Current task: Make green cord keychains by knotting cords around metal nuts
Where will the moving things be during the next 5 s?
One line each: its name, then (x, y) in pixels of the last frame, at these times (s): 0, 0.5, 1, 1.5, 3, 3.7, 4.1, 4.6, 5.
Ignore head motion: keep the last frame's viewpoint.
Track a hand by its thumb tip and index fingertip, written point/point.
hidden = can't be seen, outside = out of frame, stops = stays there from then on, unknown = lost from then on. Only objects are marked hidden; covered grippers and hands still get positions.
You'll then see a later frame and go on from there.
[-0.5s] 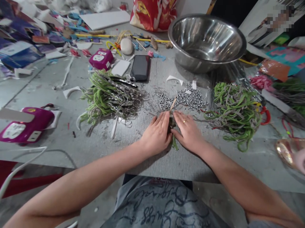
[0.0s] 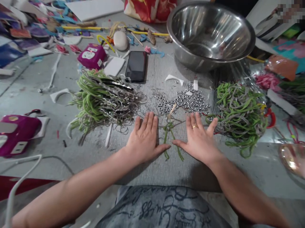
left hand: (169, 144)/(156, 117) (165, 141)/(160, 117) (164, 138)/(168, 131) (164, 148)/(168, 142) (157, 127)/(157, 128) (165, 131)/(160, 130) (160, 131)/(157, 132) (165, 130)/(157, 129) (158, 128)/(155, 130)
right hand: (172, 137)/(187, 116) (181, 134)/(181, 119) (176, 137)/(169, 128) (177, 147)/(172, 143) (178, 125)/(177, 127) (174, 128)/(176, 128) (180, 130)/(181, 131) (179, 128)/(181, 128) (182, 126)/(184, 127)

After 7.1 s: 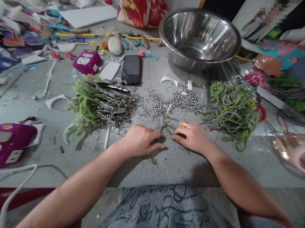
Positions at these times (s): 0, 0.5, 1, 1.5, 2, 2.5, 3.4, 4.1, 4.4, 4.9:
left hand: (164, 146)/(154, 141) (161, 131)/(152, 135) (152, 125)/(153, 121) (160, 131)/(163, 127) (161, 134)/(166, 127) (161, 135)/(165, 132) (159, 135)/(164, 133) (170, 137)/(171, 132) (167, 134)/(168, 136) (167, 131)/(166, 132)
right hand: (171, 137)/(176, 137) (178, 121)/(184, 127) (176, 113)/(173, 111) (170, 111)/(170, 110) (167, 132)/(170, 130) (166, 132)/(170, 131) (188, 126)/(188, 128) (174, 126)/(175, 128) (177, 120)/(179, 122) (180, 124)/(179, 118)

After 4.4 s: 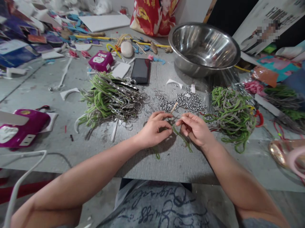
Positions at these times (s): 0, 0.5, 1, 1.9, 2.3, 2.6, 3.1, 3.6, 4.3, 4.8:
green and grey knotted cord keychain: (173, 126) (173, 126) (172, 124) (172, 125) (171, 125) (171, 126) (171, 125) (171, 126) (168, 126) (167, 126)
left hand: (171, 131)/(171, 133) (171, 128)/(170, 130) (170, 129)/(169, 129) (169, 129)/(170, 130) (167, 130)/(166, 130) (167, 129)/(167, 129) (167, 129)/(168, 129) (166, 130)/(166, 132) (161, 131)/(160, 132) (149, 130)/(149, 131)
right hand: (182, 117)/(183, 120) (184, 121)/(183, 116) (176, 129)/(171, 125) (175, 127)/(174, 128) (176, 127)/(175, 129) (175, 127)/(174, 130) (173, 128)/(172, 130) (182, 125)/(177, 127) (171, 130)/(169, 128) (170, 133)/(171, 130)

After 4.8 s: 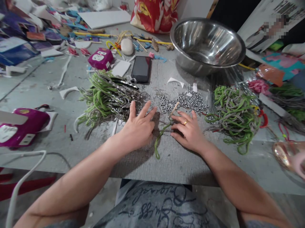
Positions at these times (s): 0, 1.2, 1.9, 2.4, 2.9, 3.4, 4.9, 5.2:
left hand: (149, 130)/(149, 131) (157, 115)/(155, 120) (165, 117)/(162, 122) (171, 131)/(178, 119) (169, 126)/(177, 126) (166, 120)/(166, 122) (154, 127)/(154, 129) (153, 126)/(153, 128)
right hand: (171, 133)/(172, 130) (172, 132)/(169, 130) (172, 129)/(172, 130) (176, 127)/(174, 129) (176, 126)/(176, 131) (170, 135)/(167, 133) (160, 152)/(158, 137) (169, 150)/(167, 142)

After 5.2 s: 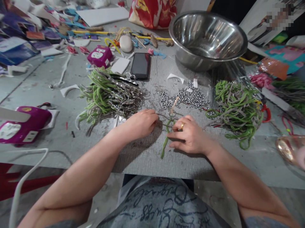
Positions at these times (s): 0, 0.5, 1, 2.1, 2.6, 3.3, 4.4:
left hand: (153, 122)/(154, 125) (160, 115)/(166, 100) (168, 123)/(179, 106) (170, 122)/(169, 124) (167, 125)/(166, 127) stops
right hand: (169, 145)/(168, 138) (176, 123)/(174, 117) (176, 122)/(172, 116) (175, 124)/(176, 123) (175, 126)/(175, 128) stops

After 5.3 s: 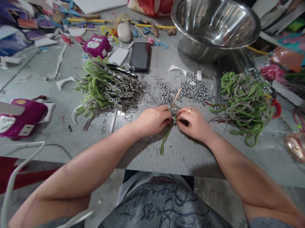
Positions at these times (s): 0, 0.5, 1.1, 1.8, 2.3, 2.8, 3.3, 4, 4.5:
left hand: (168, 120)/(168, 122) (169, 120)/(169, 122) (170, 124)/(171, 122) (169, 123)/(170, 121) (161, 119)/(163, 118) (158, 121)/(156, 123) (153, 119)/(152, 122) (156, 116)/(165, 115) (171, 126)/(173, 121)
right hand: (177, 122)/(177, 124) (176, 123)/(175, 124) (176, 122)/(175, 124) (178, 124)/(176, 121) (177, 122)/(177, 123) (180, 121)/(180, 123) (192, 119)/(191, 121) (193, 114)/(187, 111) (186, 128)/(180, 129)

